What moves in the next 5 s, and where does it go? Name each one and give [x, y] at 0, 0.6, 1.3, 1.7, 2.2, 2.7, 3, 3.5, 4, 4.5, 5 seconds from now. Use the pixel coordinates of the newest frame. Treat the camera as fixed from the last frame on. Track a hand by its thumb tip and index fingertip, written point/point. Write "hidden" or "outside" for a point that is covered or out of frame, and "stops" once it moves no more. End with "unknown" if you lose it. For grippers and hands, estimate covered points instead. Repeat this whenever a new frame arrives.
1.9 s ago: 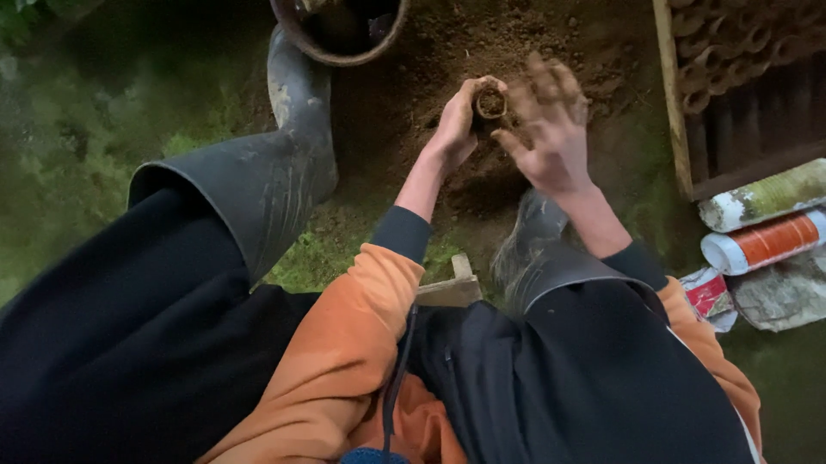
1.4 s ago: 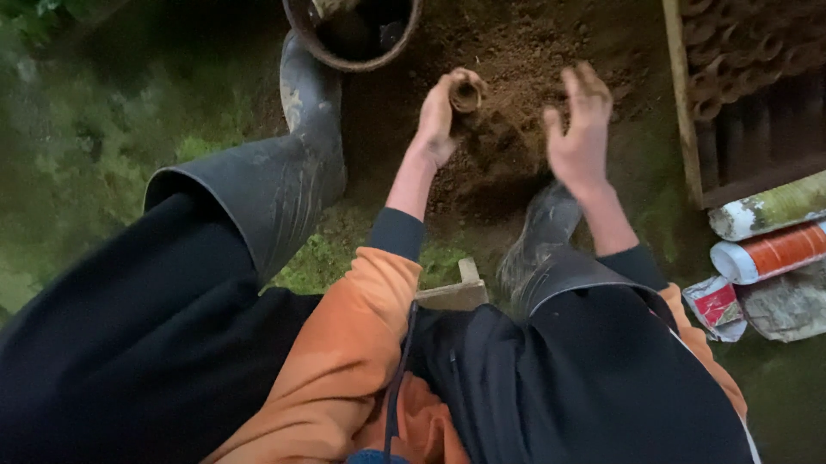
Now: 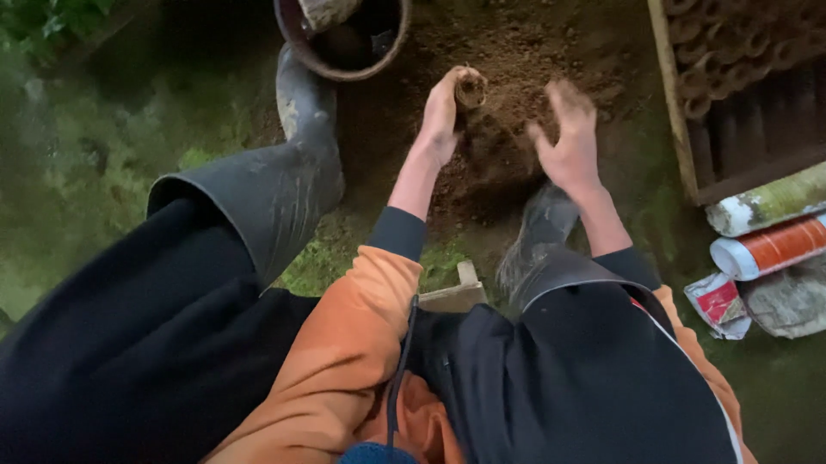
small soil-filled plastic seedling bag: [470, 92] [483, 103] [486, 112] [483, 114] [486, 106] [463, 104] [464, 105] [481, 115] [477, 117] [486, 120] [489, 118]
left hand: [458, 70]/[477, 82] [473, 72]/[497, 93] [486, 85]/[501, 101] [481, 82]/[504, 100] [483, 79]/[504, 98] [448, 79]/[475, 98] [451, 82]/[467, 97] [473, 90]/[487, 99] [469, 91]/[489, 103] [476, 95]/[500, 97] [462, 87]/[486, 90]
right hand: [529, 124]/[545, 85] [506, 124]/[516, 98] [493, 125]/[486, 105] [507, 128]/[493, 93] [516, 122]/[485, 100] [513, 132]/[509, 110] [516, 134]/[500, 124] [478, 132]/[495, 99] [473, 135]/[475, 111] [484, 141]/[483, 116] [496, 140]/[495, 120]

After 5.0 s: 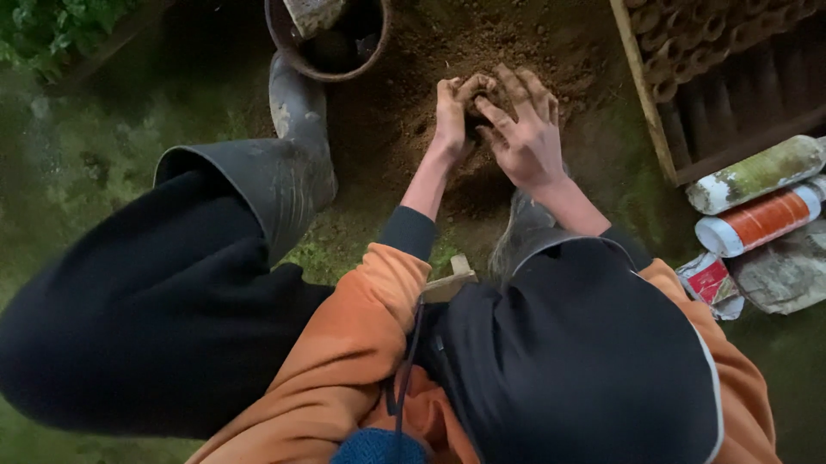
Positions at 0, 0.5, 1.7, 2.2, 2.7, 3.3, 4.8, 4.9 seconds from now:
small soil-filled plastic seedling bag: [475, 108] [499, 117] hidden hidden hidden hidden hidden hidden
left hand: [448, 80]/[471, 83] [493, 80]/[519, 87] [462, 67]/[453, 59] [421, 95]/[400, 73] [415, 110]/[408, 78] [410, 109]/[394, 101] [329, 78]/[320, 66] [320, 80]/[310, 68]
right hand: [480, 120]/[478, 100] [489, 134]/[495, 103] unknown

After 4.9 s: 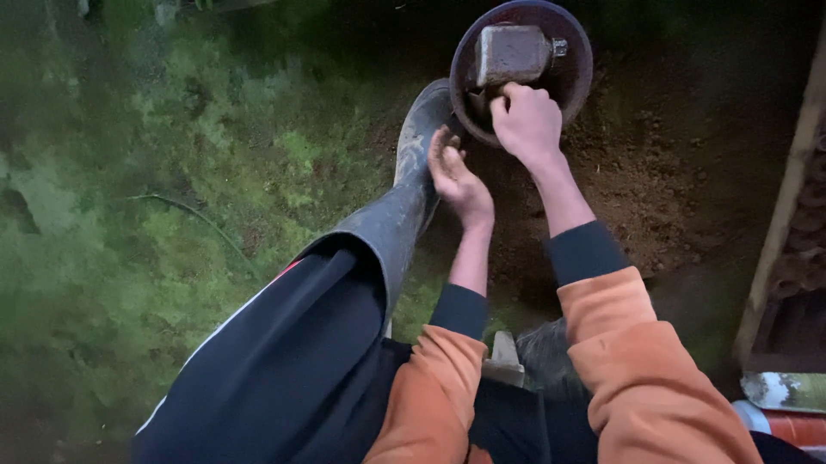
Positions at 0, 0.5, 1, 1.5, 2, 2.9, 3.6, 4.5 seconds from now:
small clear plastic seedling bag: hidden hidden [484, 101] [625, 221] [623, 204] [620, 193] [595, 196] [597, 194]
left hand: [447, 152]/[441, 132] [433, 141]/[419, 124] [446, 122]/[437, 107] [624, 229]/[620, 217] [611, 197]/[612, 194] [603, 197]/[596, 203] [596, 193]/[586, 202] [598, 195]/[596, 192]
right hand: [499, 100]/[504, 114] [493, 110]/[491, 108] [495, 100]/[490, 104] [636, 216]/[624, 220] [636, 205]/[632, 216] [638, 206]/[649, 203] [604, 198]/[599, 200] [598, 197]/[591, 193]

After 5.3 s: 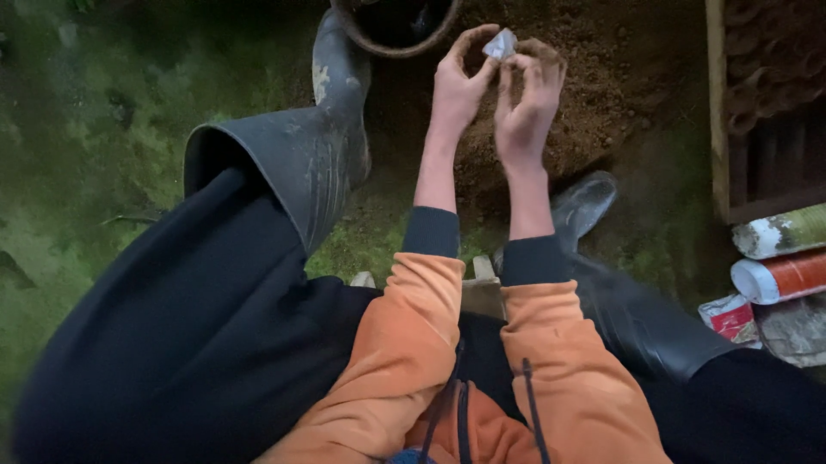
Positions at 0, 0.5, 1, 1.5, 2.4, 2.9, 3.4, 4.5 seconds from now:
small clear plastic seedling bag: [499, 46] [494, 64] [504, 61] [497, 63] [501, 73] [518, 66] [546, 60] [539, 132]
left hand: [500, 55]/[500, 31] [489, 57]/[495, 56] [490, 55]/[476, 31] [481, 46]/[470, 20] [481, 73]/[478, 40] [512, 57]/[523, 31] [543, 52]/[573, 17] [542, 165]/[531, 154]
right hand: [505, 63]/[507, 62] [525, 59]/[518, 45] [525, 58]/[519, 60] [516, 62]/[510, 66] [500, 105]/[506, 88] [650, 168]/[655, 100] [550, 178]/[568, 124] [556, 147]/[551, 112]

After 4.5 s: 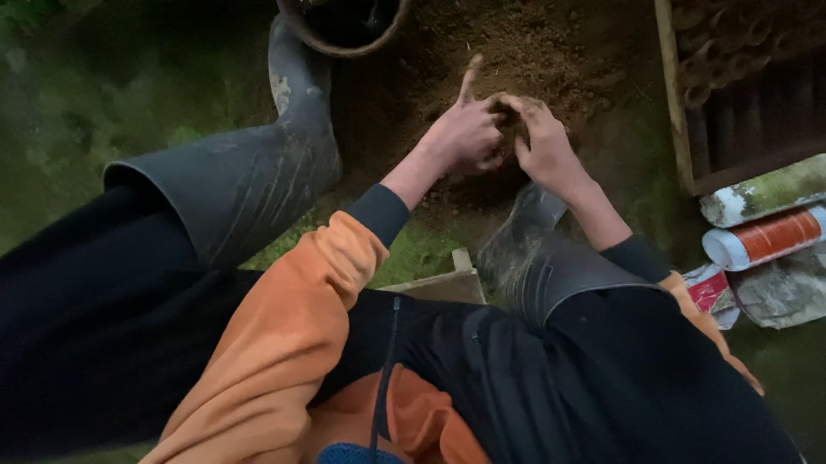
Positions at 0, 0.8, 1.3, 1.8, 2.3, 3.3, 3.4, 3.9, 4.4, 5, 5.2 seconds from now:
small clear plastic seedling bag: [501, 116] [495, 108] [504, 118] [493, 117] [498, 114] [478, 103] [482, 107] [463, 99] [405, 126] [484, 111] [485, 110]
left hand: [506, 148]/[496, 139] [495, 140]/[475, 142] [504, 140]/[481, 143] [494, 144]/[475, 147] [499, 144]/[488, 139] [482, 130]/[463, 139] [485, 137]/[466, 139] [466, 130]/[457, 124] [410, 152]/[405, 149] [470, 121]/[471, 129] [479, 134]/[469, 135]
right hand: [517, 129]/[508, 94] [522, 149]/[524, 109] [520, 139]/[522, 93] [539, 141]/[533, 120] [514, 120]/[504, 100] [521, 122]/[513, 104] [515, 119]/[515, 97] [498, 108]/[492, 66] [434, 141]/[428, 133] [499, 126]/[484, 86] [510, 132]/[498, 83]

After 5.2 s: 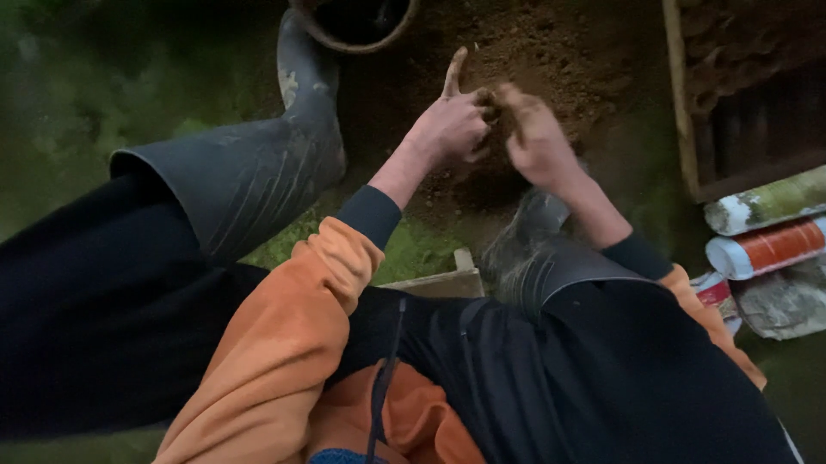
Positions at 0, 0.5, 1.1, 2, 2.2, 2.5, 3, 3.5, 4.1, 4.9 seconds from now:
small clear plastic seedling bag: [490, 111] [477, 112] [479, 109] [482, 106] [446, 98] [444, 93] [469, 106] [476, 106] [476, 107] [439, 92]
left hand: [484, 135]/[473, 136] [476, 134]/[456, 145] [479, 142]/[469, 145] [465, 72]/[492, 98] [430, 69]/[458, 93] [426, 61]/[454, 70] [464, 69]/[482, 90] [482, 68]/[496, 94] [482, 69]/[488, 95] [441, 72]/[451, 80]
right hand: [514, 133]/[504, 85] [510, 135]/[496, 109] [498, 127]/[482, 93] [500, 124]/[506, 105] [503, 129]/[510, 90] [493, 127]/[480, 114] [476, 119]/[481, 90] [482, 124]/[475, 102] [487, 121]/[477, 102] [492, 135]/[500, 90]

